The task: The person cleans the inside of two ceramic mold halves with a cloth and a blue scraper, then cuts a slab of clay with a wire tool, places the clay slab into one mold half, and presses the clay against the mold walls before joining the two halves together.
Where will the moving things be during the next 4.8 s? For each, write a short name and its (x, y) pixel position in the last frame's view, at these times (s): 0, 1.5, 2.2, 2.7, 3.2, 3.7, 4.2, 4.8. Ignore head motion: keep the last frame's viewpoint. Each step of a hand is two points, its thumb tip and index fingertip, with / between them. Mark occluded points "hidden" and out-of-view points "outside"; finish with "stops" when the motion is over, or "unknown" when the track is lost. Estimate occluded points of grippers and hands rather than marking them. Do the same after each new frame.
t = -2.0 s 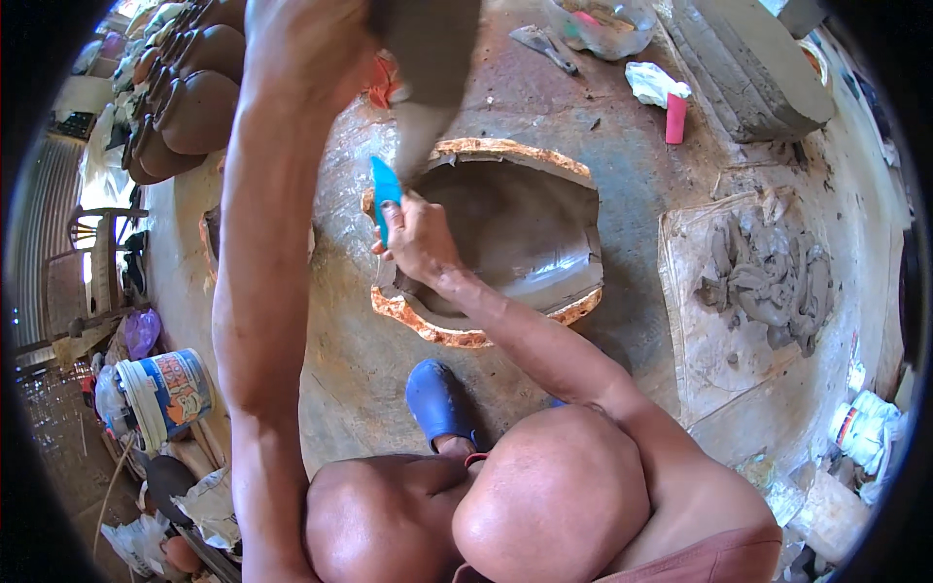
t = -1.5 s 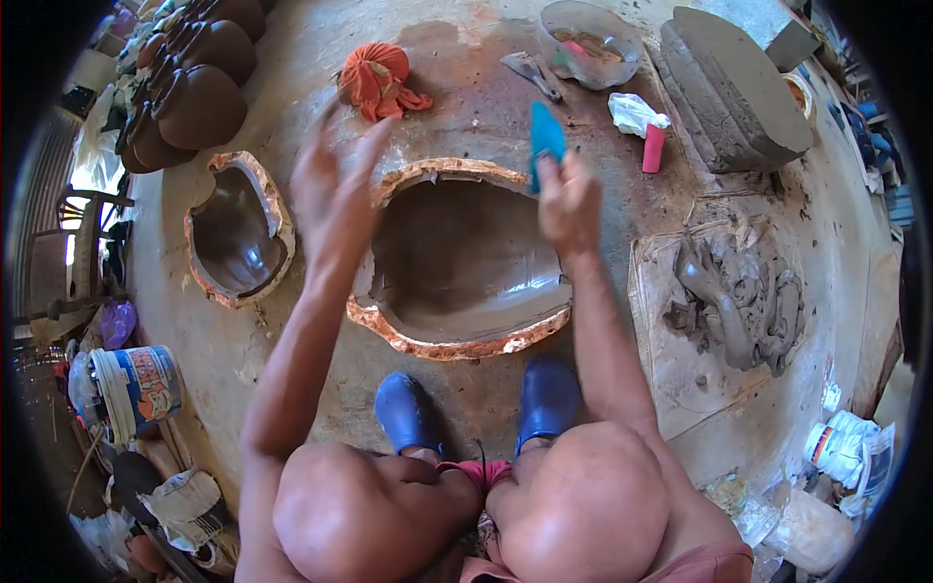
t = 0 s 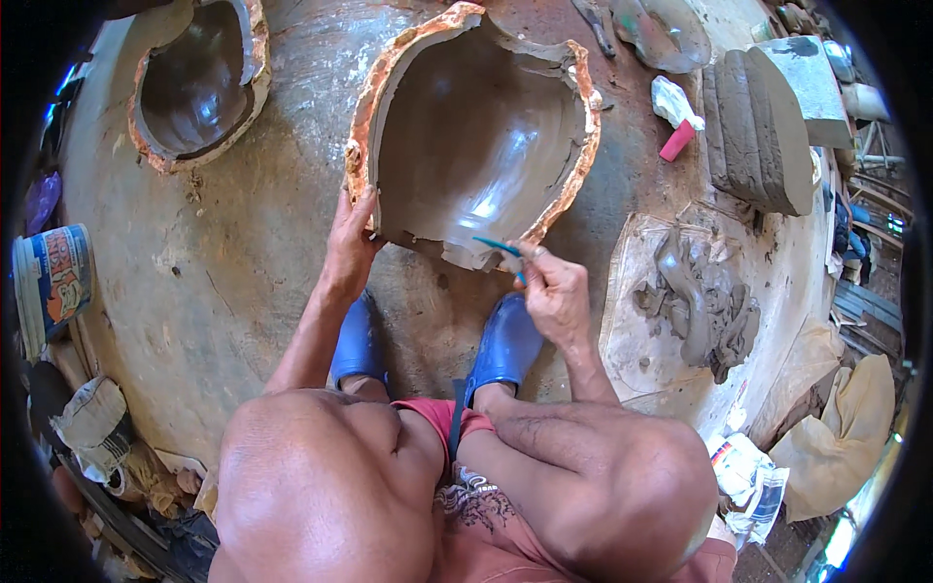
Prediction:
blue plastic scraper: (500, 248) (429, 161) (503, 219) (695, 131) (633, 157) stops
clay-lined mold half: (472, 138) (476, 120) (462, 123) (462, 123) (462, 123) (462, 123) (462, 123) (449, 116)
short clay trimming: (445, 251) (389, 200) (383, 226) (362, 231) (324, 217) (372, 175) hidden hidden
small clay scrap: hidden hidden hidden (414, 179) (432, 169) (465, 154) (757, 293) hidden
left hand: (364, 188)/(368, 168) (432, 213)/(415, 203) (420, 231)/(409, 224) (402, 253)/(388, 230) (371, 244)/(341, 218) (415, 204)/(386, 153) (541, 298)/(534, 288) (337, 174)/(361, 163)
right hand: (525, 264)/(512, 241) (392, 179)/(396, 176) (443, 218)/(454, 215) (673, 132)/(673, 144) (401, 175)/(410, 154) (492, 161)/(489, 108) (737, 307)/(747, 305) (604, 80)/(569, 84)

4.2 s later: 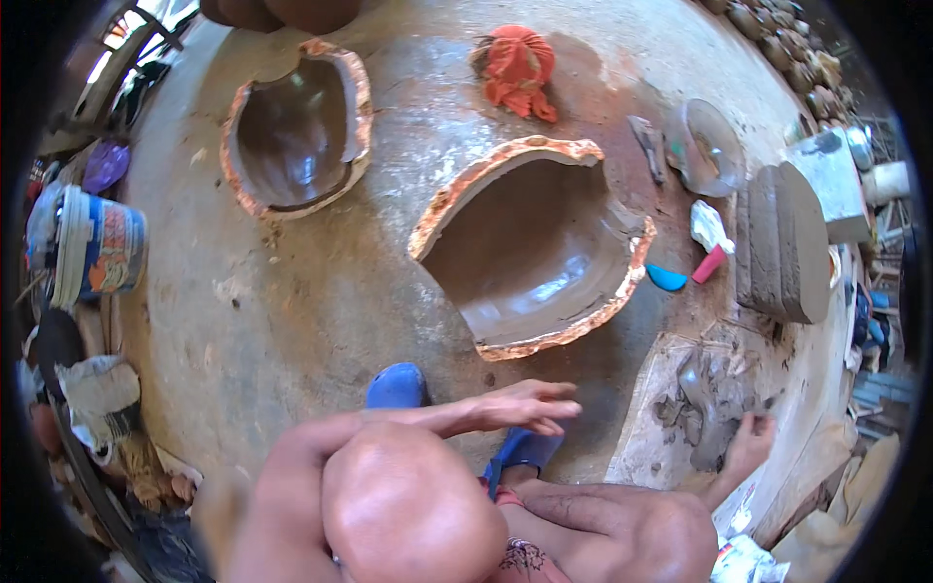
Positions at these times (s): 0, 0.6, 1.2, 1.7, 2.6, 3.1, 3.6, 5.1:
clay-lined mold half: (531, 251) (522, 235) (520, 284) (481, 370) (444, 302) (444, 302) (444, 302) (444, 362)
clay-lined mold half: (296, 131) (296, 131) (296, 131) (296, 131) (295, 134) (307, 134) (388, 148) (437, 212)
left hand: (577, 405)/(570, 394) (415, 264)/(435, 256) (408, 215)/(433, 210) (352, 277)/(408, 282) (221, 166)/(235, 162) (250, 160)/(265, 166) (308, 231)/(295, 211) (275, 292)/(321, 248)
right hand: (746, 417)/(756, 415) (654, 211)/(623, 210) (637, 329)/(610, 314) (668, 365)/(622, 295) (494, 69)/(470, 93) (364, 93)/(378, 101) (537, 138)/(504, 134) (612, 203)/(532, 182)

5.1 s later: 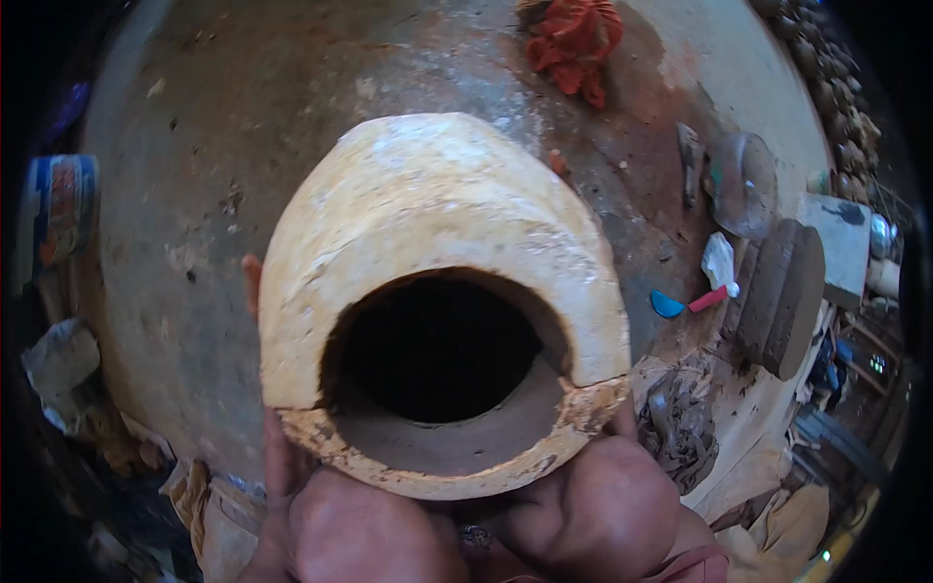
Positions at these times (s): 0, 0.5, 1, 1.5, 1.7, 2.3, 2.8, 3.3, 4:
clay-lined mold half: (449, 449) (401, 443) (478, 427) (465, 430) (467, 436) (457, 231) (465, 182) (473, 170) (482, 186)
clay-lined mold half: (445, 226) (426, 234) (431, 201) (433, 198) (444, 200) hidden hidden hidden (464, 277)
left hand: (231, 307)/(286, 229) (228, 319)/(283, 240) (248, 345)/(308, 254) (236, 354)/(299, 235) (227, 358)/(304, 256) (251, 122)/(349, 105) (343, 68)/(390, 70) (336, 63)/(389, 81) outside
right hand: (665, 278)/(569, 202) (663, 295)/(550, 198) (661, 289)/(580, 201) (659, 337)/(593, 250) (661, 357)/(601, 271) (679, 186)/(581, 141) (658, 136)/(582, 102) (625, 93)/(570, 93) (637, 209)/(633, 192)

